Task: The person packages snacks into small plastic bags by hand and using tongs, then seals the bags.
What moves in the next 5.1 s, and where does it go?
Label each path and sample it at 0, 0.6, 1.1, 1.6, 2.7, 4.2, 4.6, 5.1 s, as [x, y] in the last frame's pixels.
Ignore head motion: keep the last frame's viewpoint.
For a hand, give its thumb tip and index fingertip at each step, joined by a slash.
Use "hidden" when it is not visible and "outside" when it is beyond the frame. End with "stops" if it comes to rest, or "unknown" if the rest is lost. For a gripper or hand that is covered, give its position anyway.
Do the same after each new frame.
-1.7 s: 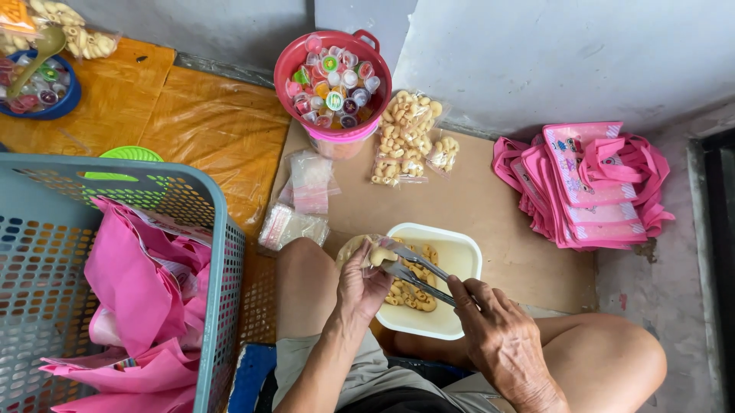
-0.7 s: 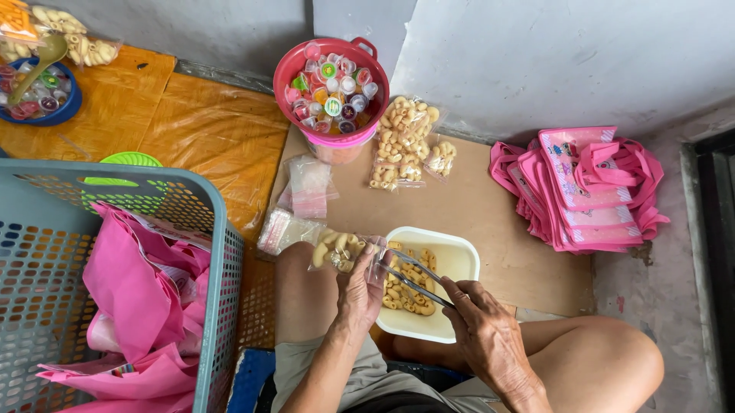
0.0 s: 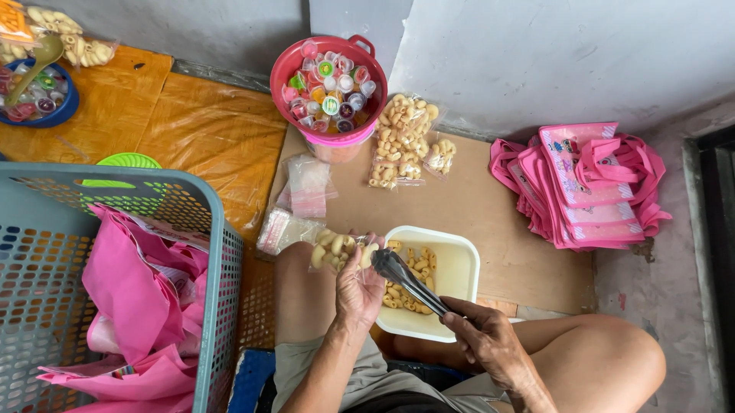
metal tongs: [423, 293] [415, 291] [412, 295] [412, 295] hidden [477, 303] stops
small clear zip bag of macaroni-shaped snacks: [342, 252] [349, 252] [354, 254] [350, 252] [386, 260] [382, 267] [375, 268] [368, 269]
left hand: [358, 247]/[355, 235] [365, 248]/[360, 235] [363, 249]/[370, 241] [357, 246]/[372, 239] [395, 253]/[405, 238] [395, 269]/[379, 259] [391, 266]/[378, 258] [386, 277]/[369, 261]
right hand: [445, 315]/[438, 301] [441, 317]/[432, 305] [435, 317]/[429, 298] [439, 319]/[431, 299] [410, 282]/[423, 270] [416, 282]/[411, 263] [404, 277]/[404, 260] [405, 268]/[402, 264]

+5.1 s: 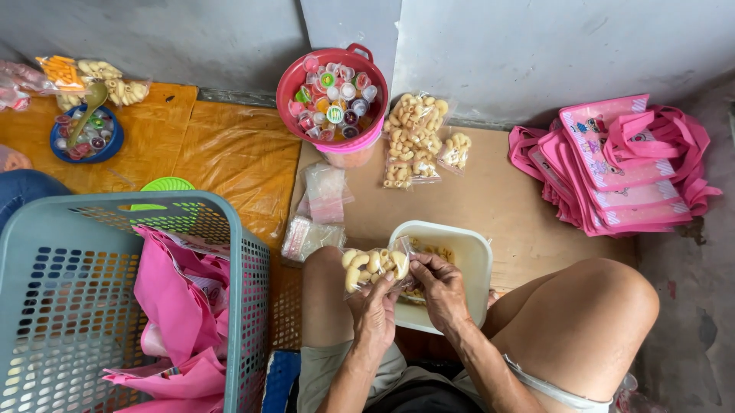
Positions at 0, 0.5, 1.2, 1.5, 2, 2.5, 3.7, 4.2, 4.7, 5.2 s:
small clear zip bag of macaroni-shaped snacks: [376, 267] [352, 270] [369, 273] [377, 271] [378, 267] [385, 270] [404, 313] [401, 313] [399, 317] [392, 311]
left hand: [392, 274]/[376, 260] [369, 281]/[358, 267] [382, 288]/[374, 271] [389, 286]/[385, 272] [399, 282]/[379, 260] [325, 283]/[375, 254] [409, 306]/[408, 283] [406, 301]/[405, 284] [400, 307]/[397, 281] [384, 288]/[380, 275]
right hand: [411, 264]/[408, 260] [379, 270]/[384, 263] [401, 268]/[401, 272] [401, 279]/[406, 276] [408, 275]/[412, 280] [421, 270]/[421, 273] [417, 288]/[417, 289] [413, 286]/[416, 291] stops

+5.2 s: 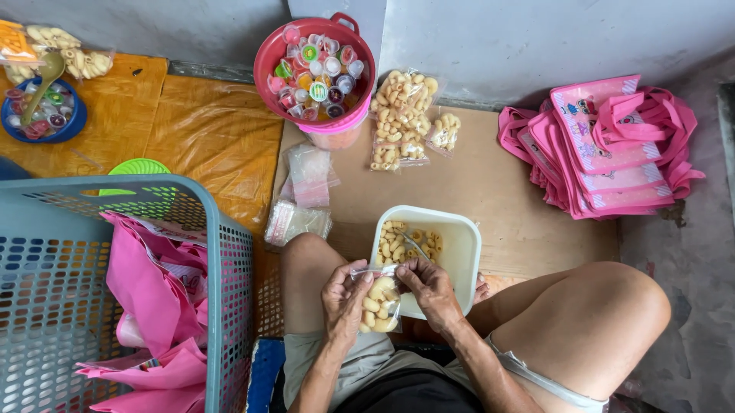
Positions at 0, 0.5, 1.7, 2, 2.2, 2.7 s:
right hand: [399, 270]/[397, 276] [402, 267]/[400, 272] [404, 265]/[413, 261] stops

